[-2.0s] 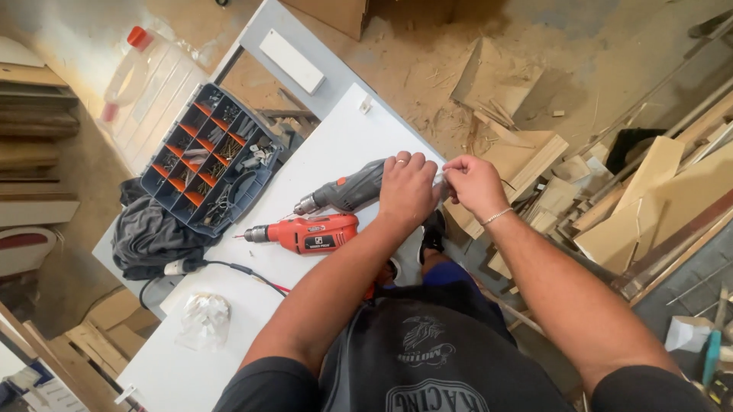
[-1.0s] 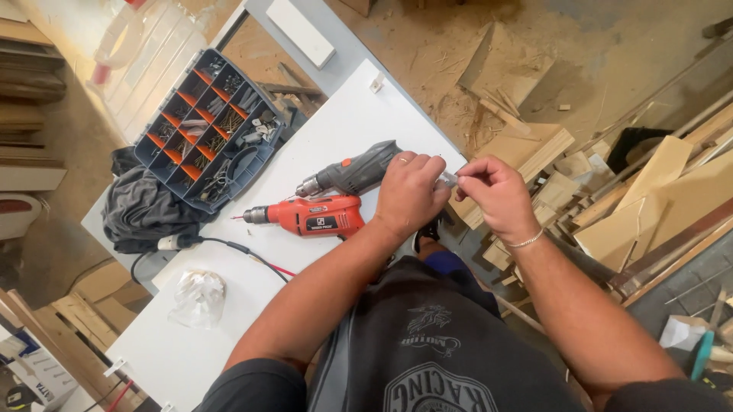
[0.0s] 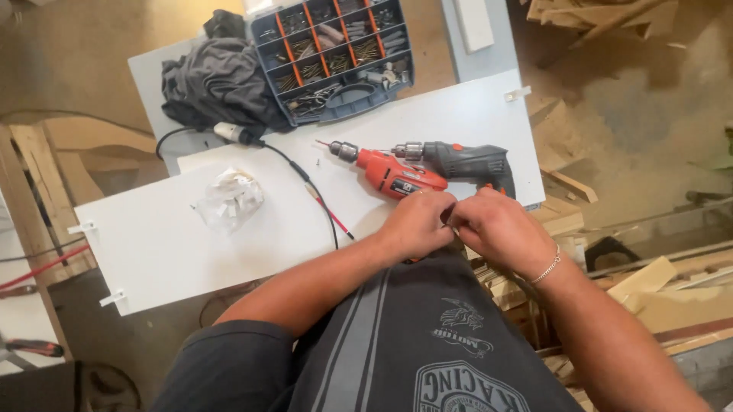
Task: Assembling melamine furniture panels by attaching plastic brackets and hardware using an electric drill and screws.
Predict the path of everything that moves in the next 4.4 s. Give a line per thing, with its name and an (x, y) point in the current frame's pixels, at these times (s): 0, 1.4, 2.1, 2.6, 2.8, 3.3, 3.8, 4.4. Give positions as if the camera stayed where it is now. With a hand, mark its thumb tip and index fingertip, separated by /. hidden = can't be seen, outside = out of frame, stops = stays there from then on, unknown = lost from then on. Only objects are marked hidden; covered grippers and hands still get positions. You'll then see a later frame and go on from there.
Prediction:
red electric drill: (395, 177) (395, 177) (395, 177) (395, 177) (395, 177) (395, 177) (411, 184) (416, 219)
left hand: (450, 230)/(449, 221) (335, 227)/(344, 213) (337, 218)/(346, 212) (347, 211)/(356, 207) (341, 203)/(353, 201) (307, 198)/(312, 195) (287, 181)/(293, 174) (290, 171)/(297, 168)
right hand: (465, 226)/(465, 229) (362, 228)/(354, 214) (347, 220)/(343, 210) (343, 219)/(345, 211) (350, 211)/(350, 204) (376, 223)/(378, 209) (408, 212)/(423, 211) (429, 252)/(426, 241)

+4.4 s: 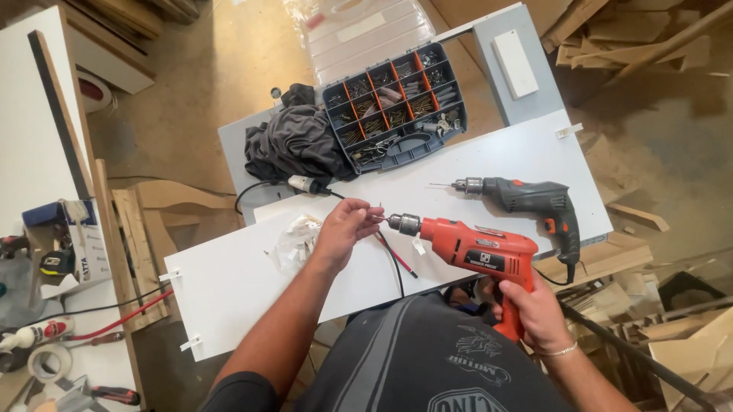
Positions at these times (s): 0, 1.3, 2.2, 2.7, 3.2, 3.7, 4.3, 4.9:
red electric drill: (481, 251) (562, 297) outside outside outside outside outside outside
white plastic bracket: (419, 246) (419, 246) (541, 225) (614, 213) (606, 213) (608, 214) (607, 214) hidden
small screw: (379, 207) (438, 219) (627, 205) (661, 220) (605, 220) (618, 215) hidden hidden
left hand: (362, 210)/(368, 207) (445, 230)/(458, 215) (517, 232)/(520, 228) (604, 216)/(600, 213) (602, 216)/(592, 210) (602, 217)/(593, 211) (600, 216)/(592, 211) (594, 215)/(589, 211)
right hand: (501, 281)/(495, 271) (572, 337)/(565, 306) outside outside outside outside outside outside

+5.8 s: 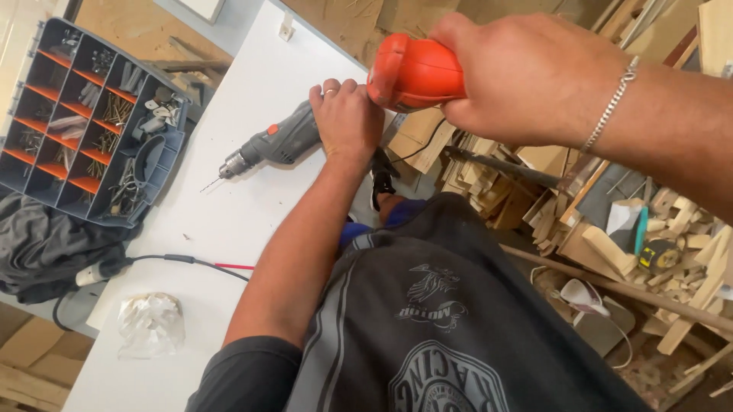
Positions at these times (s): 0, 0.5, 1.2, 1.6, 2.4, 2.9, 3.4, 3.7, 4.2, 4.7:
red electric drill: (415, 74) (393, 83) (370, 98) (385, 70) (425, 78) (434, 72) (385, 82) (389, 82) (398, 95) (418, 97)
left hand: (360, 105)/(364, 112) (396, 91)/(373, 82) (431, 64)/(401, 58) (375, 98)/(354, 92) (389, 101)/(371, 95) (453, 59)/(431, 54) (376, 102)/(360, 101) (353, 122)/(358, 126) (355, 115)/(359, 124) (359, 119)/(360, 123)
right hand: (463, 103)/(452, 48) (462, 103)/(447, 72) (430, 97)/(410, 81) (439, 69)/(437, 77) (430, 73)/(411, 81) (436, 86)/(395, 103) (449, 80)/(424, 59) (437, 94)/(416, 55) (444, 109)/(422, 75) (469, 126)/(434, 57)

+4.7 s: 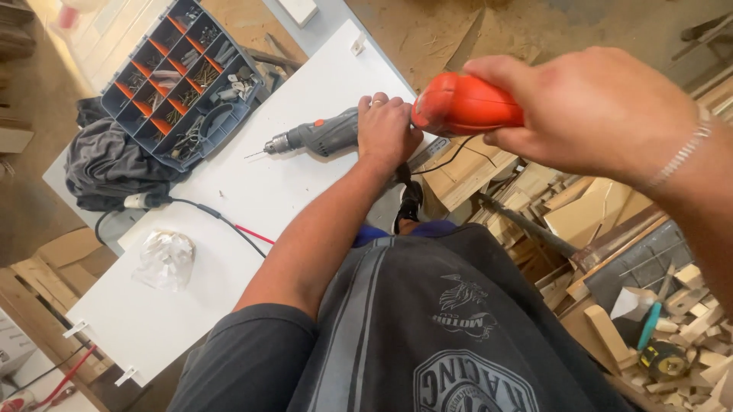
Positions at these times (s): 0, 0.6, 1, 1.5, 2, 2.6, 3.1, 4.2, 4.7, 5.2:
red electric drill: (464, 105) (587, 180) (564, 206) (392, 197) (288, 196) (290, 196) (305, 205) stops
left hand: (410, 124)/(410, 129) (416, 125)/(405, 127) (417, 131)/(408, 110) (331, 225)/(326, 187) (256, 238)/(237, 217) (256, 219)/(235, 191) (360, 64)/(368, 31) (354, 133)/(360, 107) (230, 276)/(230, 283) (158, 286)/(155, 284)
right hand: (498, 133)/(485, 71) (613, 232)/(659, 180) (598, 257)/(621, 217) (409, 223)/(404, 207) (292, 203)/(298, 177) (421, 123)/(426, 113) (419, 138)/(417, 125) (475, 287)/(474, 277) unknown

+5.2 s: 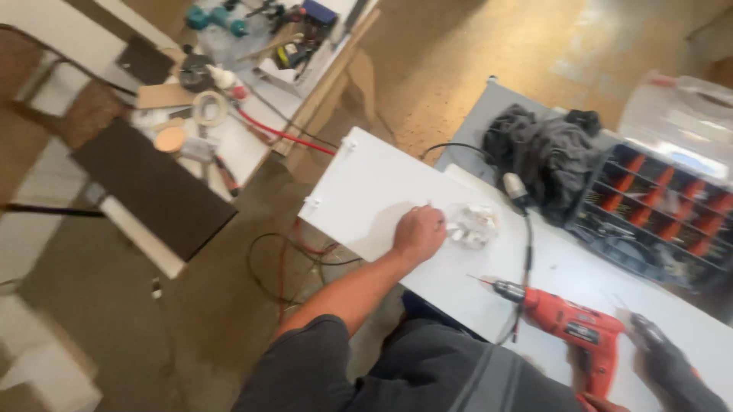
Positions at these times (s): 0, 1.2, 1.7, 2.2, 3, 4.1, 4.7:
left hand: (441, 224)/(438, 218) (580, 330)/(582, 320) outside outside outside outside outside
right hand: (610, 332)/(574, 358) outside outside outside outside outside outside

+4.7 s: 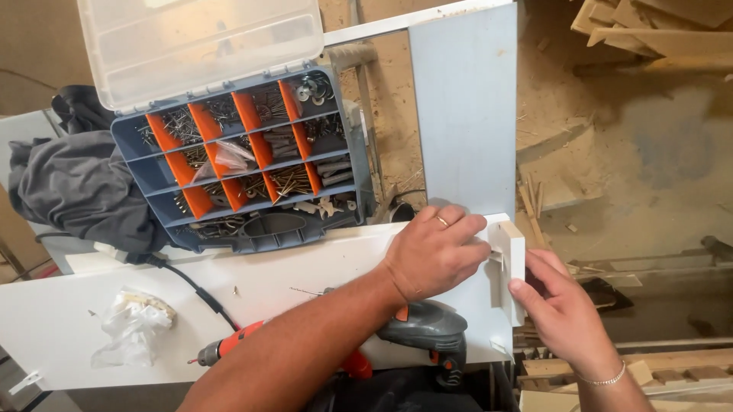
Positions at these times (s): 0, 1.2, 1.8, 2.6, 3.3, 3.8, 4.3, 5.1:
left hand: (480, 243)/(473, 254) (485, 249)/(471, 240) stops

